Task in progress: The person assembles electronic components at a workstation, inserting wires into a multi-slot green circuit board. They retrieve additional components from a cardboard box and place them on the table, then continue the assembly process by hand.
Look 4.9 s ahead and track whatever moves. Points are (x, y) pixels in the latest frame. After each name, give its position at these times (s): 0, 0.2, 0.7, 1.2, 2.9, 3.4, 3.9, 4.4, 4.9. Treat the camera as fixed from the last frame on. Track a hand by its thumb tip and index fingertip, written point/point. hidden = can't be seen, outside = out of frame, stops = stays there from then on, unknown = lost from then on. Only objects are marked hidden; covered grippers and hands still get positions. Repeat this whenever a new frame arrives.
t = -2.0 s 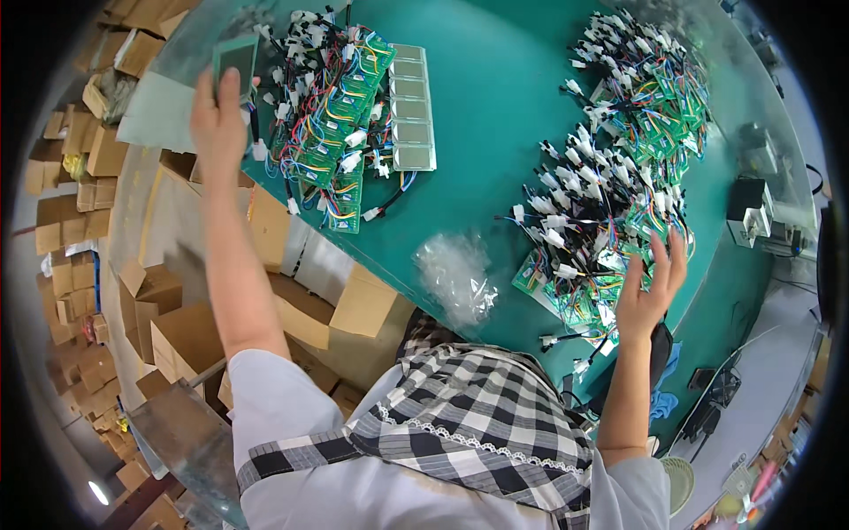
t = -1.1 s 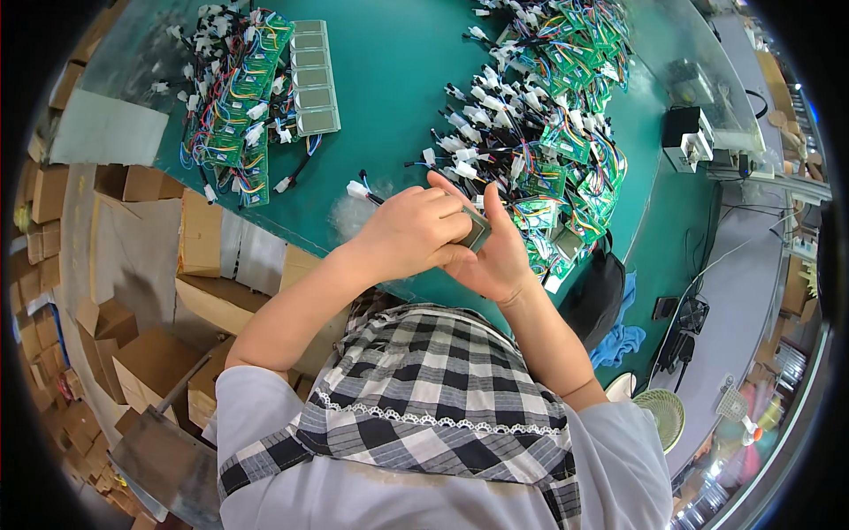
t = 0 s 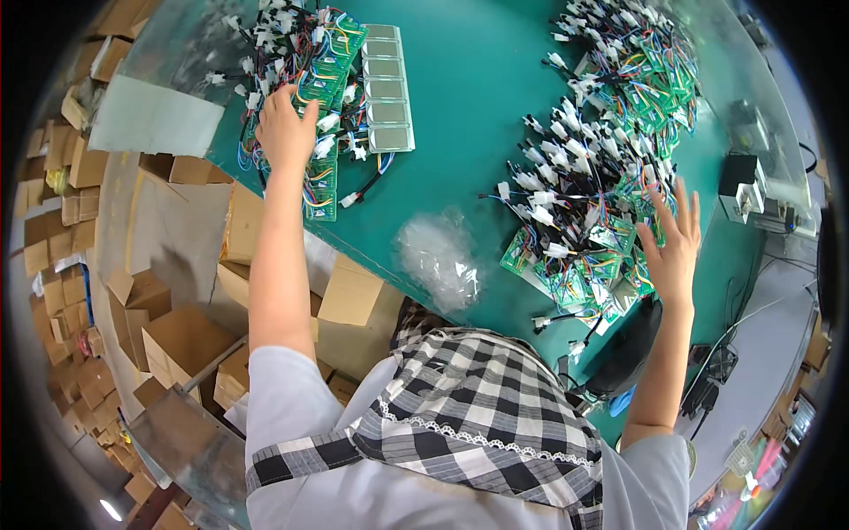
six-screen green circuit board strip with wires: (322, 87) (322, 85) (322, 95) (615, 178) (614, 295) (603, 331) (572, 331) (587, 329) (578, 333)
left hand: (313, 103)/(290, 91) (316, 107)/(285, 90) (297, 63)/(297, 55) (384, 137)/(423, 119) unknown
right hand: (644, 225)/(652, 188) (638, 229)/(648, 194) (545, 231)/(542, 200) (543, 275)/(551, 182) (637, 313)/(566, 265) (596, 278)/(534, 269) (569, 289)/(512, 286) (578, 302)/(531, 287) (589, 310)/(535, 295)

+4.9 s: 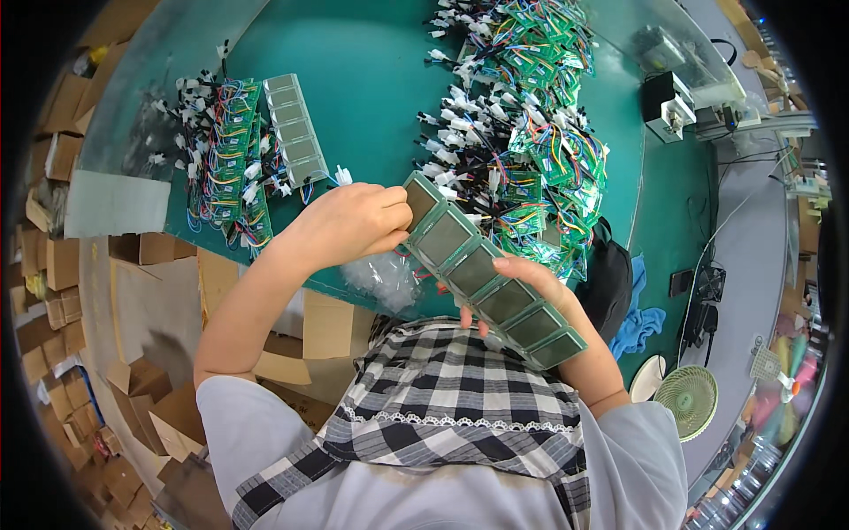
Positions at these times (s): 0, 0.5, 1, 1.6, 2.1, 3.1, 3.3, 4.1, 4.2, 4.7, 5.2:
six-screen green circuit board strip with wires: (488, 282) (484, 284) (472, 286) (467, 272) (466, 271) (449, 267) (450, 266) (454, 266) (468, 252) stops
left hand: (399, 235)/(389, 225) (401, 239)/(391, 227) (392, 248)/(381, 228) (423, 272)/(416, 250) (429, 258)/(412, 243) (429, 225)/(420, 222) (429, 223)/(419, 222) (412, 224)/(397, 221) (383, 231)/(372, 233) (448, 283)/(441, 263) (443, 268)/(433, 260)
right hand: (497, 258)/(449, 265) (492, 260)/(448, 266) (477, 256)/(438, 269) (472, 239)/(440, 252) (467, 243)/(437, 250) (452, 243)/(429, 235) (454, 242)/(428, 234) (468, 228)/(430, 237) (489, 211)/(444, 224) (487, 211)/(445, 233) (483, 213)/(440, 241)

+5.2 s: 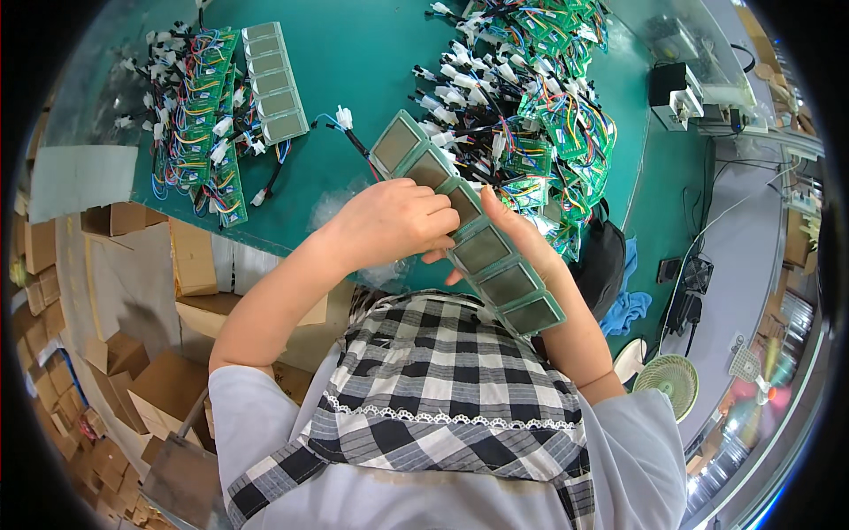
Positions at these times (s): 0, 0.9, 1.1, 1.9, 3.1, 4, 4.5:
six-screen green circuit board strip with wires: (470, 228) (470, 232) (472, 231) (470, 233) (470, 210) (467, 171) (476, 175)
left hand: (438, 241)/(428, 232) (432, 245)/(427, 236) (432, 243)/(427, 234) (442, 250)/(429, 233) (367, 255)/(359, 250) (501, 241)/(469, 217) (484, 230)/(476, 218)
right hand: (491, 183)/(437, 210) (482, 187)/(435, 215) (487, 185)/(436, 212) (486, 187)/(434, 214) (493, 164)/(436, 179) (509, 148)/(452, 124) (513, 151)/(455, 122)

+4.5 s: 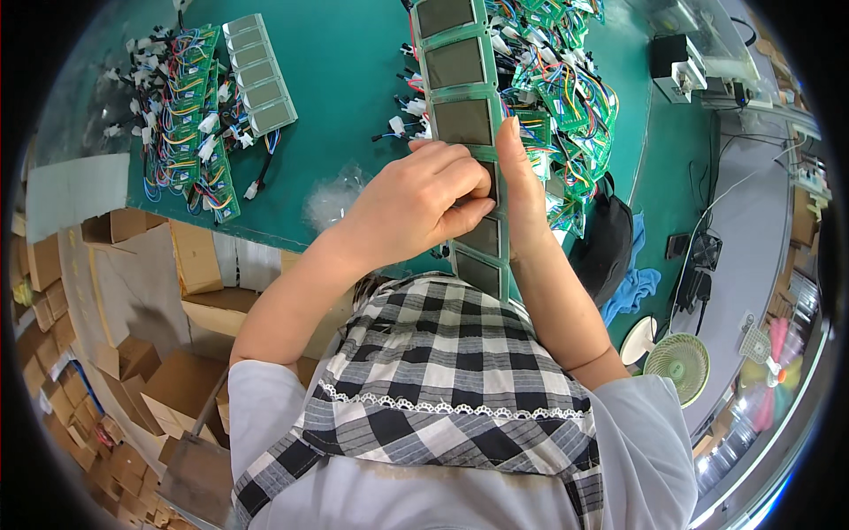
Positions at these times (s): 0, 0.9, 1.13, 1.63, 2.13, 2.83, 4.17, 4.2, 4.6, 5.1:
six-screen green circuit board strip with wires: (468, 150) (471, 153) (469, 156) (483, 148) (474, 149) (487, 126) (461, 151) (460, 152) (456, 158) (452, 161)
left hand: (480, 207)/(471, 196) (485, 209)/(468, 193) (497, 226)/(468, 194) (390, 183)/(382, 184) (458, 256)/(455, 230) (503, 264)/(483, 227) (460, 233)/(454, 231) (459, 232)/(453, 231) (451, 237)/(453, 236) (448, 237)/(448, 236)
right hand: (506, 122)/(444, 96) (505, 124)/(454, 102) (504, 132)/(454, 112) (526, 113)/(451, 115) (520, 113)/(443, 118) (540, 96)/(459, 91) (491, 106)/(426, 125) (491, 107)/(426, 126) (485, 114)/(431, 137) (473, 120)/(423, 136)

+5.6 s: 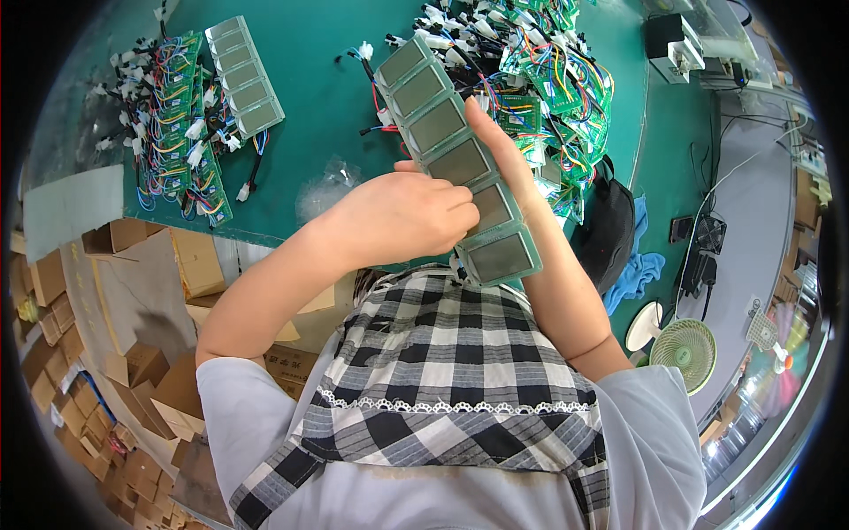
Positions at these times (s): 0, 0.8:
left hand: (453, 234)/(447, 225) (362, 237)/(358, 226)
right hand: (472, 105)/(417, 124) (488, 84)/(425, 97)

